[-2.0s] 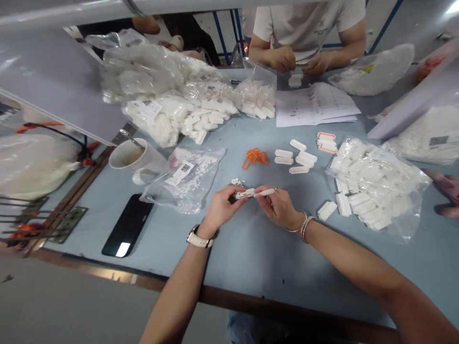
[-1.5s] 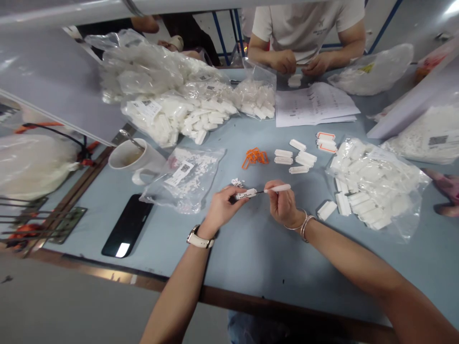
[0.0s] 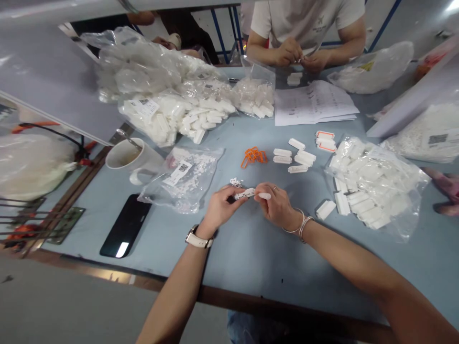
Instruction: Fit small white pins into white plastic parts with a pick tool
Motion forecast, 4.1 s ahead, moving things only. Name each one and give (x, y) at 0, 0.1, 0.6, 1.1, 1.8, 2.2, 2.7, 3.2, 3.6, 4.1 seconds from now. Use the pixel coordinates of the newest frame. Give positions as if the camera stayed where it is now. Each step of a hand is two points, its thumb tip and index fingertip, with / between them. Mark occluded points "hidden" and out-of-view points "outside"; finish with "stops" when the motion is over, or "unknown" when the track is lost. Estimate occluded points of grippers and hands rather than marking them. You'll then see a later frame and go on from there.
white-handled pick tool: (264, 195) (266, 192) (274, 188) (270, 190) (275, 189) (273, 188) (268, 191) (275, 187) (273, 187) (276, 190)
right hand: (257, 196)/(254, 197) (259, 194)/(255, 195) (266, 191)/(259, 193) (260, 194)/(255, 194) (267, 192)/(261, 193) (265, 191)/(259, 193) (261, 193)/(256, 195) (267, 190)/(262, 193) stops

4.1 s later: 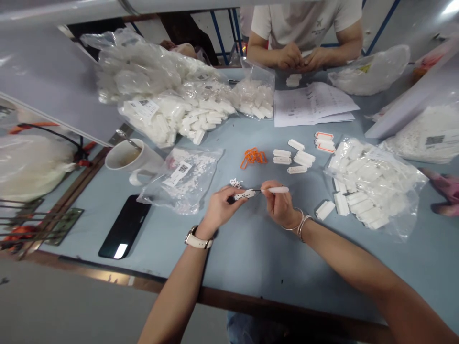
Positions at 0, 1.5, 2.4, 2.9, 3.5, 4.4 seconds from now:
white-handled pick tool: (275, 190) (272, 190) (265, 190) (272, 189) (271, 189) (272, 193)
right hand: (266, 192)/(260, 193) (264, 193)/(258, 194) (257, 194)/(253, 196) (263, 192)/(258, 193) stops

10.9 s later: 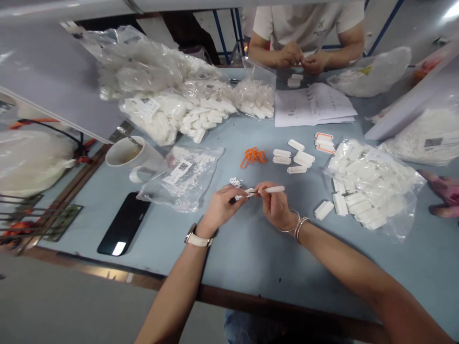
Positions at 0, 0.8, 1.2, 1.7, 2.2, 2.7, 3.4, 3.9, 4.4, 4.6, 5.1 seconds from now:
white-handled pick tool: (272, 189) (267, 190) (273, 191) (271, 191) (262, 196) (272, 194) (268, 193) (256, 202) (271, 192) (270, 193) (264, 195)
right hand: (263, 192)/(258, 195) (257, 194)/(253, 194) (263, 194)/(257, 195) (262, 194)/(256, 196) (253, 197)/(248, 197) (262, 195)/(255, 197) (258, 195)/(252, 198) (248, 202)/(243, 202) (260, 195)/(255, 198) (259, 195)/(254, 199) (254, 198)/(249, 197)

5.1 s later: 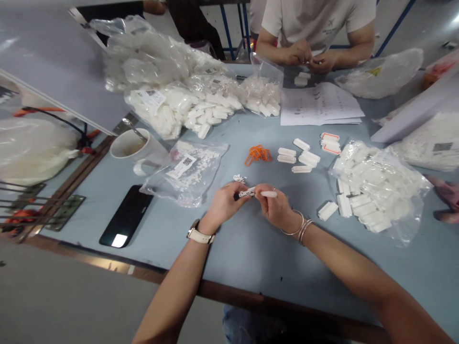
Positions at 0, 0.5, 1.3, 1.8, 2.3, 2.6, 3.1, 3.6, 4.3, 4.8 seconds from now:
white-handled pick tool: (268, 193) (274, 194) (270, 193) (264, 196) (270, 194) (267, 195) (263, 196) (273, 195) (267, 195) (258, 200)
right hand: (258, 196)/(253, 195) (264, 196)/(256, 197) (259, 195)/(253, 195) (256, 197)/(250, 198) (260, 196)/(254, 196) (257, 197)/(251, 197) (255, 197)/(250, 198) (262, 196)/(255, 196) (256, 198)/(250, 195) (251, 201)/(244, 201)

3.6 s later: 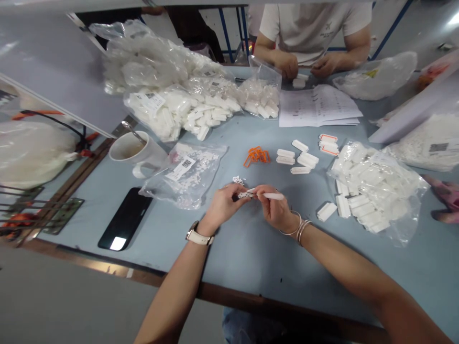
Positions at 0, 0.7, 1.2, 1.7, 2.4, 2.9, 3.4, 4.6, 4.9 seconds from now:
white-handled pick tool: (272, 196) (266, 197) (257, 201) (268, 196) (261, 198) (272, 195) (268, 195) (268, 195) (262, 197)
right hand: (261, 198)/(254, 197) (256, 200)/(249, 196) (251, 203)/(244, 202) (257, 199)/(249, 198) (252, 199)/(247, 199) (260, 197)/(253, 197) (258, 197)/(252, 198) (257, 199)/(251, 198) (252, 200)/(247, 198)

